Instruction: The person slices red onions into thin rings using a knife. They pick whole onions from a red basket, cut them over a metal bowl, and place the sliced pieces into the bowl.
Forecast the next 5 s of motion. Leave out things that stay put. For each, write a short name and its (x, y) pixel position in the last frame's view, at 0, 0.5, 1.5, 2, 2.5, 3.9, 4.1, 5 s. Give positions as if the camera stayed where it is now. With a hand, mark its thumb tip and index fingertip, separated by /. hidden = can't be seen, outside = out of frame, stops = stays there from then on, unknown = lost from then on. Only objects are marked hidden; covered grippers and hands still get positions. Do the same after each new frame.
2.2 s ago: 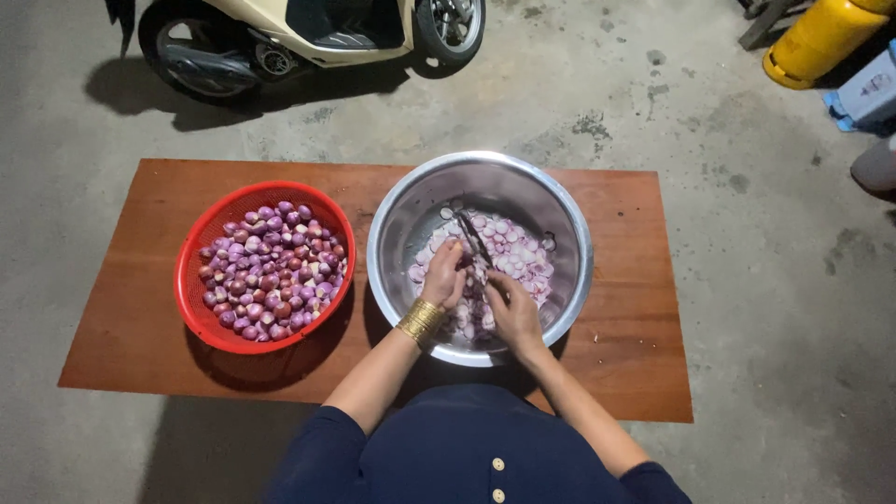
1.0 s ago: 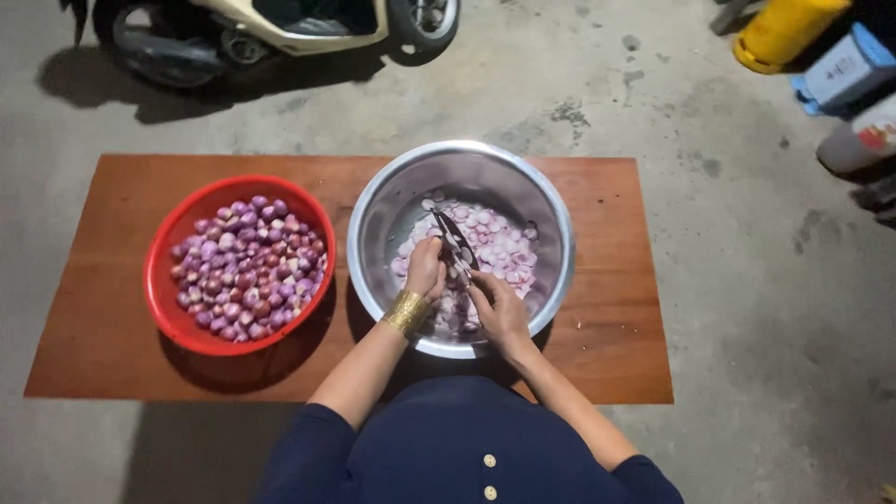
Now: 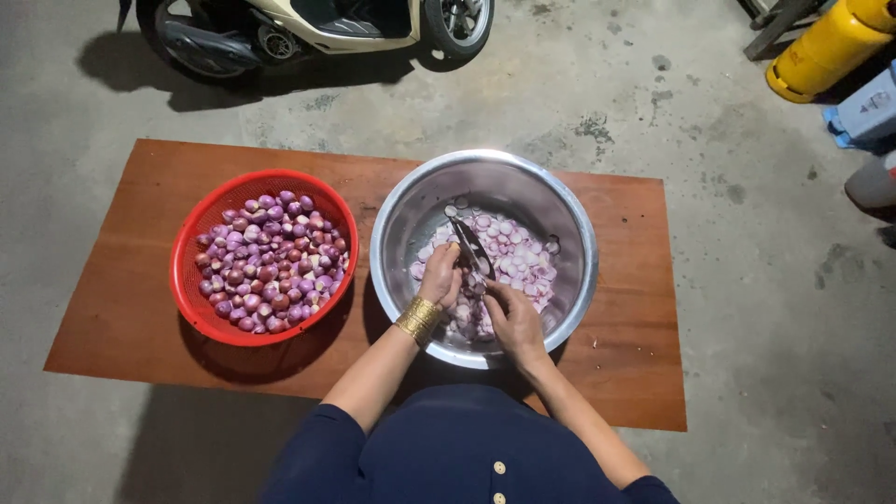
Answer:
knife with dark blade and wooden handle: (477, 256) (476, 266) (479, 254) (472, 262) (487, 251) (505, 258) (495, 258) (504, 262)
small red onion: (461, 253) (455, 255) (465, 254) (455, 255) (475, 259) (471, 262) (496, 272) (466, 265)
left hand: (457, 245)/(462, 248) (453, 246)/(459, 246) (458, 246)/(458, 248) (447, 253)/(450, 251) (474, 251)/(479, 255) (477, 262)/(466, 256) (507, 273)/(504, 261) (468, 266)/(462, 259)
right hand: (486, 298)/(486, 282) (486, 312)/(486, 293) (494, 298)/(493, 281) (483, 304)/(483, 287) (495, 291)/(498, 274) (511, 296)/(521, 268) (512, 306)/(532, 272) (523, 312)/(541, 272)

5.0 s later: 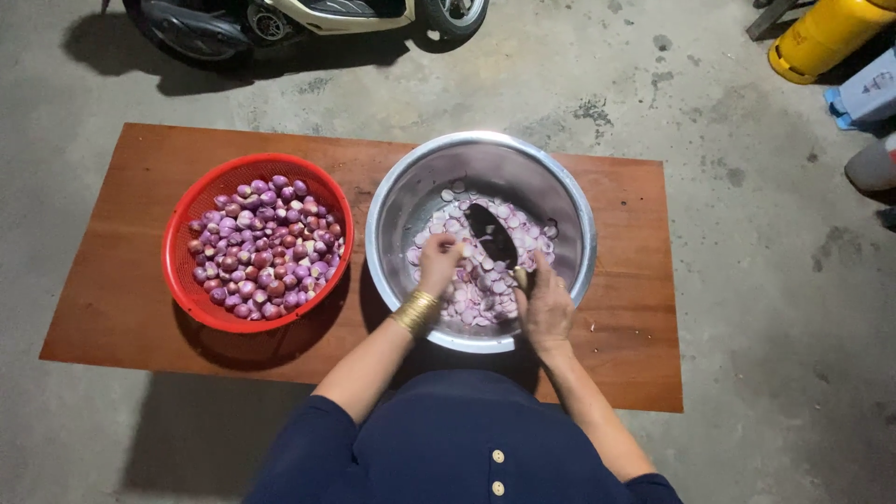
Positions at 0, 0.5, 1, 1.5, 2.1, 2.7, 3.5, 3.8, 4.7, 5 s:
knife with dark blade and wooden handle: (498, 244) (504, 239) (546, 257) (502, 270) (472, 236) (476, 234) (456, 226) (463, 223) (473, 229) (452, 247)
small red onion: hidden hidden hidden hidden (427, 217) (467, 235) (446, 223) (454, 227) (466, 232) (443, 227)
left hand: (463, 248)/(456, 241) (493, 279)/(481, 279) (441, 286)/(441, 272) (279, 260)/(271, 252) (422, 216)/(422, 206) (463, 227)/(466, 227) (443, 216)/(446, 220) (455, 220)/(456, 222) (459, 222)/(464, 224) (438, 214)/(445, 215)
right hand: (518, 294)/(536, 254) (515, 285)/(542, 248) (549, 288)/(568, 276) (514, 307)/(519, 296) (481, 280)/(498, 255) (479, 273)/(484, 260) (458, 269)/(461, 253) (466, 265)/(469, 247) (475, 270)/(480, 252) (455, 297)/(459, 275)

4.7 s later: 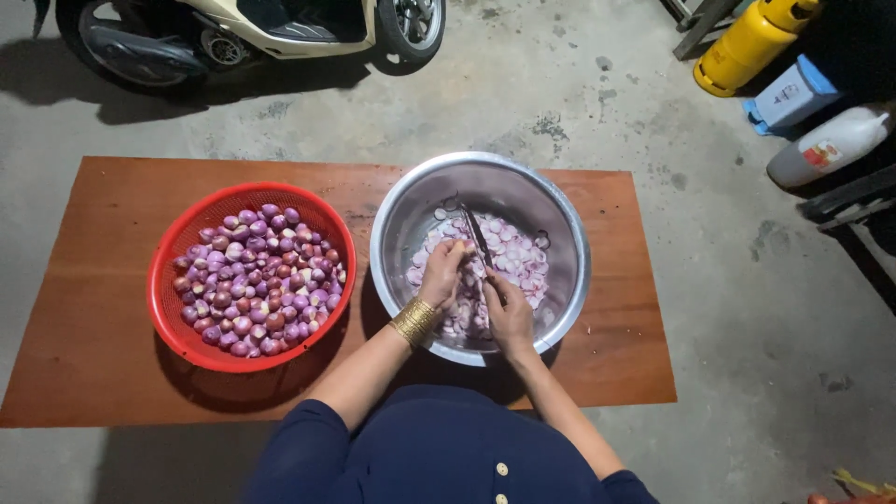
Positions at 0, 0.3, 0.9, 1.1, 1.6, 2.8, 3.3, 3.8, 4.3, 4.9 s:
knife with dark blade and wooden handle: (480, 246) (464, 266) (461, 260) (465, 260) (463, 267) (463, 271) (474, 249) stops
small red onion: (468, 249) (442, 246) (442, 248) (446, 248) (443, 251) (443, 253) (467, 261) (466, 258) (468, 259) (458, 252)
left hand: (461, 240)/(465, 242) (437, 234)/(443, 234) (436, 236)/(445, 243) (442, 245)/(451, 251) (435, 239)/(442, 243) (442, 242)/(450, 246) (473, 261)/(479, 265) (465, 259)/(473, 262) (466, 255)/(473, 259) (460, 255)/(465, 255)
right hand: (486, 286)/(488, 268) (470, 314)/(472, 292) (468, 310)/(469, 288) (472, 308)/(473, 286) (471, 314)/(472, 293) (474, 321)/(475, 300) (483, 291)/(484, 273) (486, 298)/(488, 280) stops

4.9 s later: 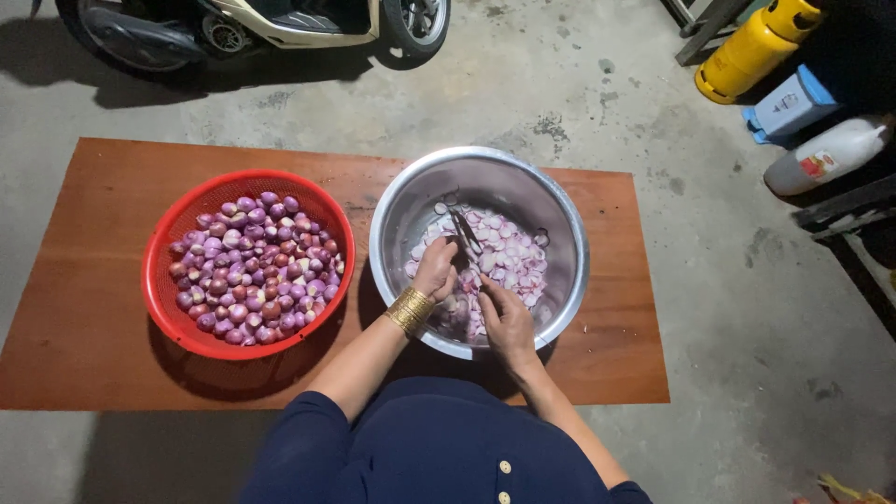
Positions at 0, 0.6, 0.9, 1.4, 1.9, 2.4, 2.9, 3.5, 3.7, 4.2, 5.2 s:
knife with dark blade and wooden handle: (470, 249) (476, 249) (477, 249) (474, 245) (468, 248) (482, 261) (492, 265) (468, 265) (472, 261) (482, 280) (477, 263)
left hand: (458, 249)/(463, 249) (468, 250)/(471, 253) (472, 249)/(472, 252) (472, 251)/(470, 250) (461, 252)/(465, 259) (442, 252)/(445, 237) (454, 262)/(450, 250) (455, 249)/(456, 251) (454, 265)/(453, 262) (429, 253)/(435, 256) (430, 248)/(435, 244)
right hand: (481, 295)/(481, 274) (485, 290)/(486, 273) (484, 288)/(487, 271) (485, 281)/(488, 267) (479, 281)/(481, 269) (498, 302)/(500, 285) (506, 303)/(512, 288) (485, 310)/(488, 290) (489, 305)/(493, 284) (632, 327)/(564, 389) (490, 302)/(504, 286)

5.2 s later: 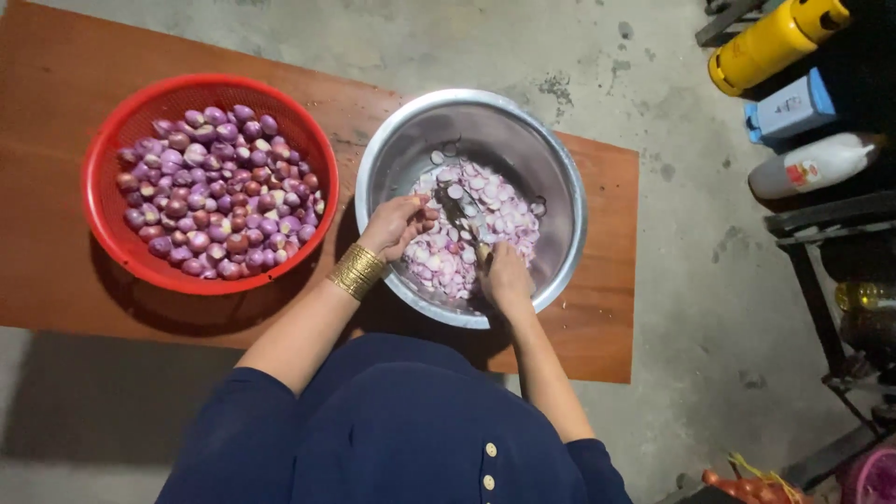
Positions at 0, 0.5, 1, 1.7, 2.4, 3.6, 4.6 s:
knife with dark blade and wooden handle: (469, 224) (474, 211) (452, 216) (451, 211) (465, 199) (455, 205) (456, 203)
small red onion: (427, 210) (416, 207) (435, 203) (428, 200) (453, 195) (435, 195) (449, 209)
left hand: (423, 201)/(428, 197) (422, 203)/(426, 199) (440, 199)/(441, 197) (438, 199)/(441, 188) (454, 189)/(452, 184) (448, 197)/(454, 182) (450, 213)/(446, 201)
right hand: (477, 266)/(494, 252) (479, 245)/(486, 239) (461, 274)/(470, 248) (462, 269)/(467, 253) (476, 241)/(478, 234) (467, 265)/(471, 250) (474, 242)/(473, 238)

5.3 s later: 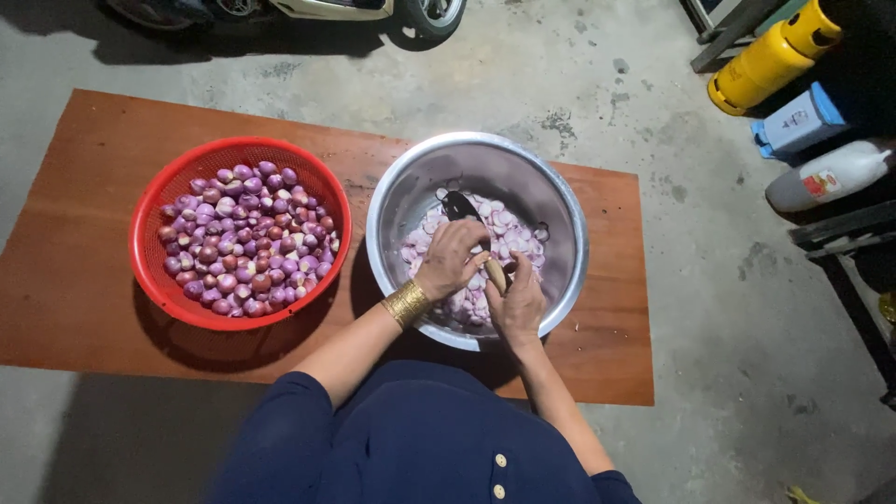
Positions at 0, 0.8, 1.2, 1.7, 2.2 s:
knife with dark blade and wooden handle: (473, 228) (484, 240) (501, 246) (527, 262) (512, 265)
left hand: (486, 250)/(487, 233) (485, 279)/(493, 259) (465, 280)/(466, 267) (287, 195)/(281, 195) (330, 209)/(328, 197)
right hand: (494, 283)/(516, 254) (504, 289)/(537, 254) (521, 299)/(552, 265) (534, 301)/(549, 291) (522, 306)/(534, 293)

